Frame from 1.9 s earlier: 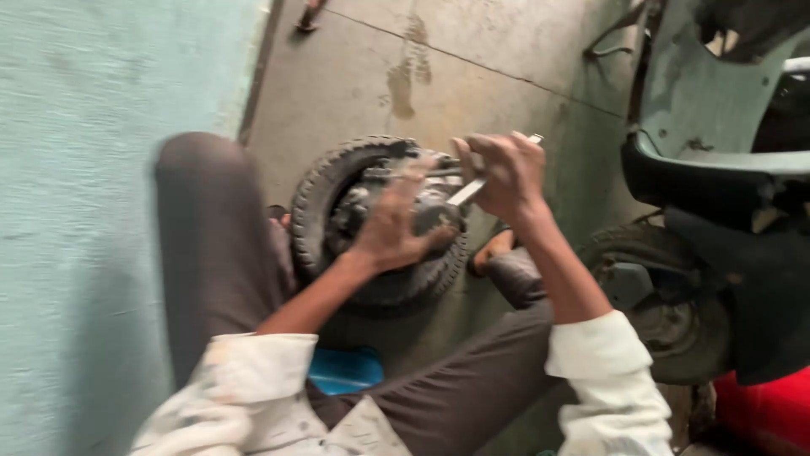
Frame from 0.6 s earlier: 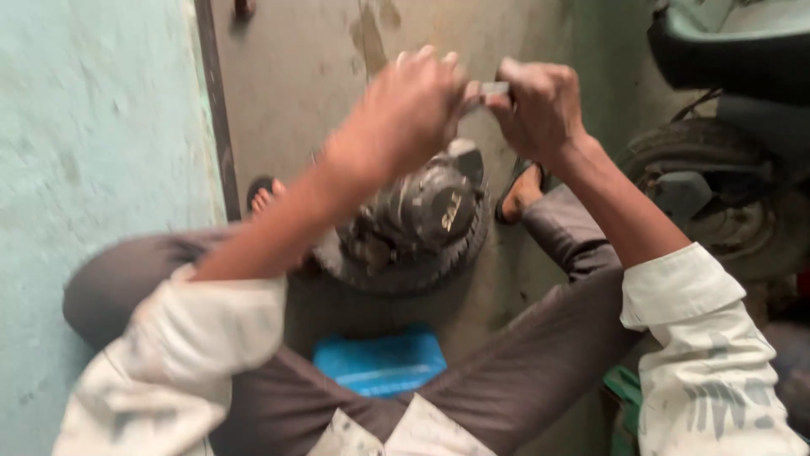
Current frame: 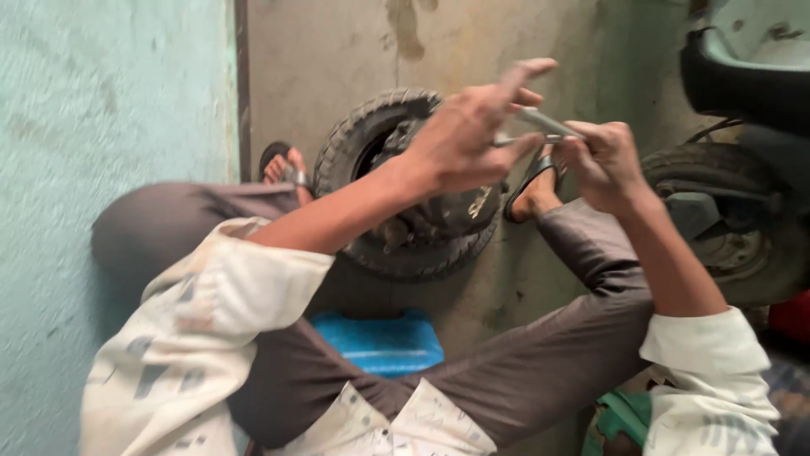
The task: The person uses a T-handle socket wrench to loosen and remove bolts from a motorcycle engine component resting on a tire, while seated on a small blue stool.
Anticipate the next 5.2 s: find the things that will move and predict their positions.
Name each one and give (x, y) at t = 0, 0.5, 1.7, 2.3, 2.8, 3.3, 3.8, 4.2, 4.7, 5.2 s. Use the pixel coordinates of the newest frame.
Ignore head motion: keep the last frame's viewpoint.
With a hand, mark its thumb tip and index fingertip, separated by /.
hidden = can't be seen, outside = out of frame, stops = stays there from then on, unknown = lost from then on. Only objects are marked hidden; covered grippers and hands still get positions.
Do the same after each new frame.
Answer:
T-handle socket wrench: (544, 129) (543, 144) (526, 129) (528, 141) (514, 165) (508, 171) (492, 215) (576, 138) (521, 152) (558, 102)
left hand: (538, 140)/(549, 73) (498, 201)/(543, 144) (491, 142)/(486, 145) (487, 174)/(489, 170) (491, 165)/(496, 156) (483, 169)/(484, 165) (456, 176)/(459, 168) (506, 195)/(562, 93) (572, 161)/(599, 99) (583, 103)/(576, 107)
right hand: (565, 138)/(560, 154) (550, 141)/(555, 128) (533, 134)/(537, 139) (527, 144)/(528, 145) (535, 148)/(530, 155) (528, 155)/(529, 167) (530, 223)/(519, 202) (555, 145)/(573, 128) (540, 158)/(545, 141) (551, 139)/(557, 145)

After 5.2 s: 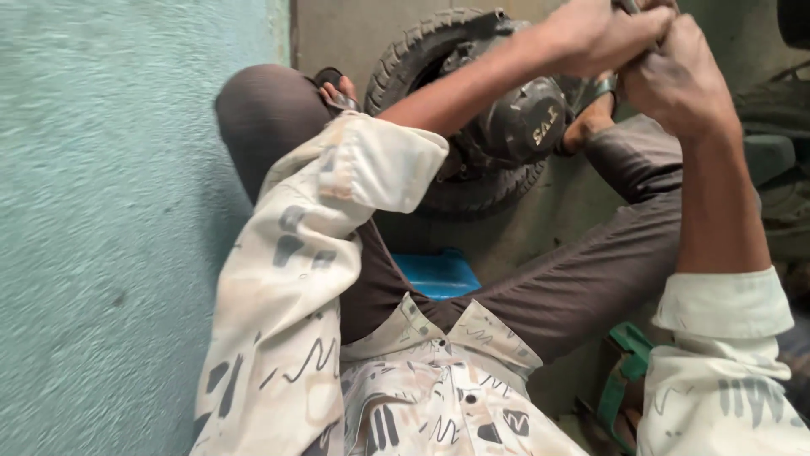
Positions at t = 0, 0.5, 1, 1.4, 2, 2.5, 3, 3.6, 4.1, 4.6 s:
T-handle socket wrench: (639, 19) (613, 77) (624, 153) (607, 175) (604, 192) (598, 206) (611, 173) (622, 162) (622, 180) (605, 175)
left hand: (670, 18)/(656, 28) (604, 90)/outside (578, 141)/(586, 112) (555, 168)/(555, 151) (565, 163)/(566, 143) (569, 162)/(570, 142) (567, 159)/(568, 141) (564, 162)/(564, 145) (567, 161)/(567, 146) (554, 151)/(557, 138)
right hand: (626, 61)/(631, 70) (640, 61)/(632, 63) (623, 141)/(598, 126) (618, 160)/(580, 147) (594, 166)/(565, 161) (589, 178)/(570, 173) (606, 155)/(581, 147) (616, 146)/(601, 138) (580, 158)/(604, 138) (587, 111)/(606, 137)

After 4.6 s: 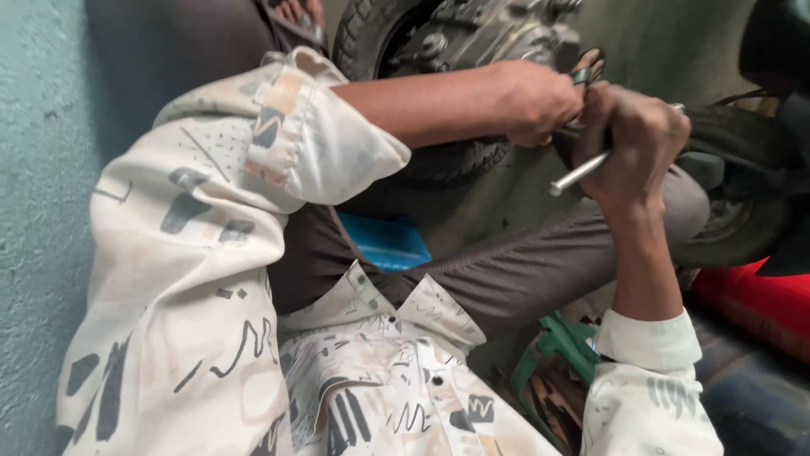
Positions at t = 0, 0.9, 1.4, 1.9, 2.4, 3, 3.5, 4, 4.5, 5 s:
T-handle socket wrench: (586, 167) (524, 110) (534, 126) (515, 121) (590, 114) (576, 60) (563, 57) (575, 40) (582, 57) (639, 44)
left hand: (537, 134)/(541, 121) (583, 166)/(593, 138) (580, 148)/(576, 140) (618, 187)/(620, 162) (534, 159)/(549, 78) (546, 164)/(556, 35) (538, 168)/(561, 35) (545, 162)/(568, 53) (539, 137)/(550, 13) (528, 133)/(588, 8)
right hand: (594, 90)/(601, 126) (611, 115)/(647, 129) (606, 124)/(633, 140) (604, 187)/(644, 161) (619, 148)/(607, 123) (636, 110)/(601, 73) (621, 87)/(587, 58) (631, 5)/(644, 38) (611, 63)/(607, 56) (681, 23)/(675, 39)

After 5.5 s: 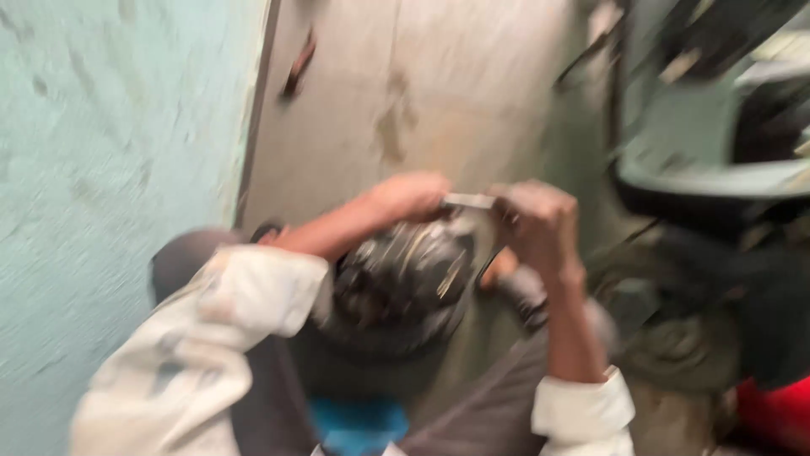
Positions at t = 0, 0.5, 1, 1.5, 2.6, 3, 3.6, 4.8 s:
T-handle socket wrench: (468, 201) (487, 183) (477, 186) (501, 238) (510, 236) (514, 235) (501, 315) (482, 290)
left hand: (449, 218)/(442, 214) (466, 194)/(462, 188) (453, 188)/(455, 181) (474, 187)/(465, 187) unknown
right hand: (488, 204)/(488, 195) (501, 196)/(505, 183) (504, 199)/(508, 186) (490, 216)/(491, 204) unknown

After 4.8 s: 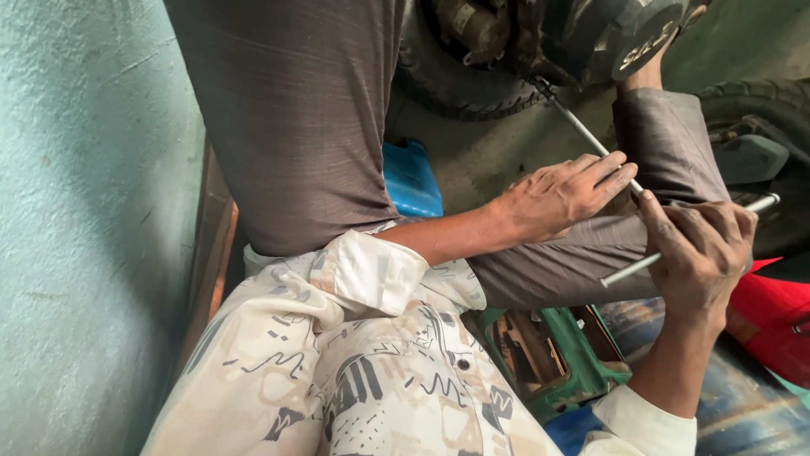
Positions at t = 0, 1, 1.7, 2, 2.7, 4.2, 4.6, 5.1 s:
T-handle socket wrench: (614, 162) (608, 157) (647, 175) (627, 166) (648, 197) (605, 197) (608, 197) (607, 187)
left hand: (579, 189)/(630, 161) (576, 200)/(645, 167) (581, 203)/(641, 149) (575, 201)/(632, 152) (573, 193)/(617, 148) (598, 196)/(603, 178) (595, 198)/(604, 180) (604, 200)/(606, 177)
right hand: (651, 214)/(642, 193) (653, 202)/(639, 184) (702, 161)/(656, 170) (654, 164)/(636, 165) (717, 177)/(657, 174) (627, 240)/(622, 211) (625, 232)/(622, 208) (621, 225)/(620, 206)

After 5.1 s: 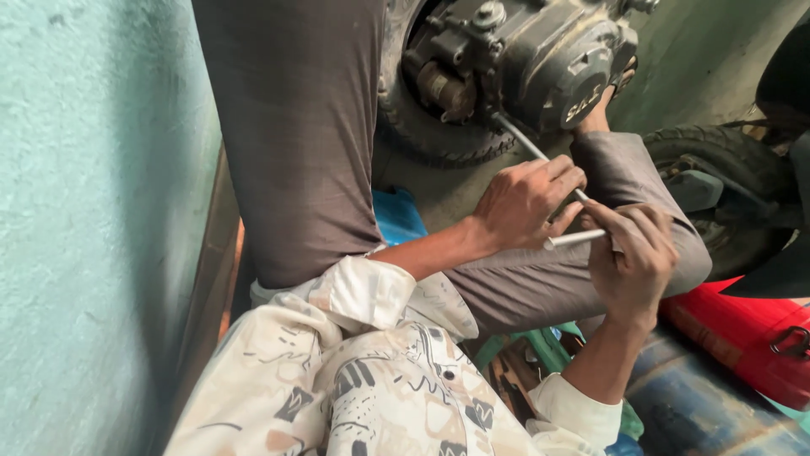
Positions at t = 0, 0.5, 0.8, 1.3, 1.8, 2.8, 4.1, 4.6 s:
T-handle socket wrench: (578, 194) (582, 197) (583, 200) (561, 193) (560, 164) (576, 183) (572, 200) (571, 199)
left hand: (578, 205)/(577, 185) (578, 209)/(579, 191) (579, 213)/(585, 191) (553, 197)/(559, 178) (526, 186)/(538, 160) (550, 220)/(565, 182) (614, 195)/(594, 208) (619, 196)/(594, 206)
right hand: (597, 225)/(592, 208) (608, 228)/(594, 203) (605, 235)/(593, 206) (572, 201)/(589, 191) (569, 173)/(578, 163) (583, 190)/(592, 191) (576, 210)/(592, 203) (576, 210)/(592, 209)

